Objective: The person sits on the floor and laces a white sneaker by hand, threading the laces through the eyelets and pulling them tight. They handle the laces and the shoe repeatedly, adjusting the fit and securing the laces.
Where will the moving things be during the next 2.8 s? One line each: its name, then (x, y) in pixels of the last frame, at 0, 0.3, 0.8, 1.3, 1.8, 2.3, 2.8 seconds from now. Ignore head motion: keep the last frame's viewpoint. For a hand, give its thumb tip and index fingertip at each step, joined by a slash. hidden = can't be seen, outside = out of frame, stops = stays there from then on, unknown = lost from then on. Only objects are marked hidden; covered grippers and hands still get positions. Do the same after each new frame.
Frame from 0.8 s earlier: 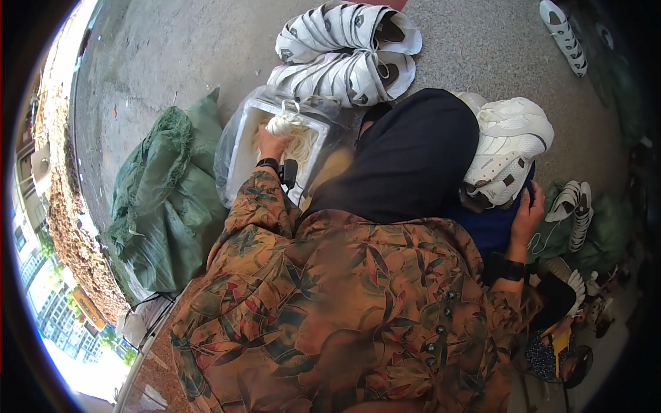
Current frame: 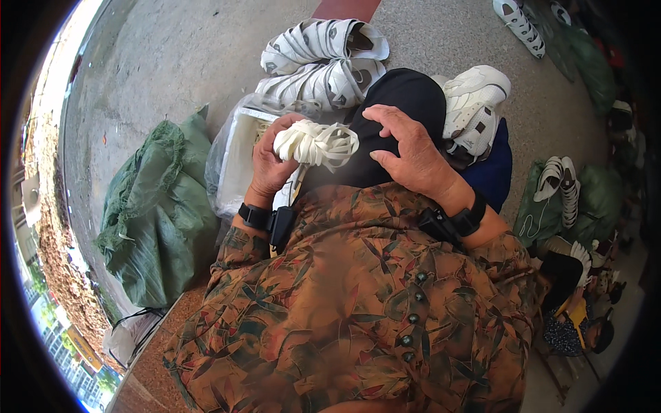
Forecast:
bundle of white shoelaces: (313, 144) (322, 150) (320, 145) (326, 151) (292, 141) hidden hidden
single flat white shoelace: hidden hidden hidden (363, 141) (529, 171) (513, 187) (524, 207)
left hand: (306, 150)/(299, 134) (318, 160)/(315, 130) (317, 159)/(317, 123) (323, 158)/(321, 128) (279, 151)/(274, 135) (350, 112)/(349, 90) (517, 191)/(503, 189)
right hand: (375, 154)/(365, 113) (360, 161)/(349, 140) (441, 151)/(441, 145) (363, 142)/(360, 142) (575, 159)/(564, 174) (599, 225)/(592, 222) (540, 193)/(536, 203)

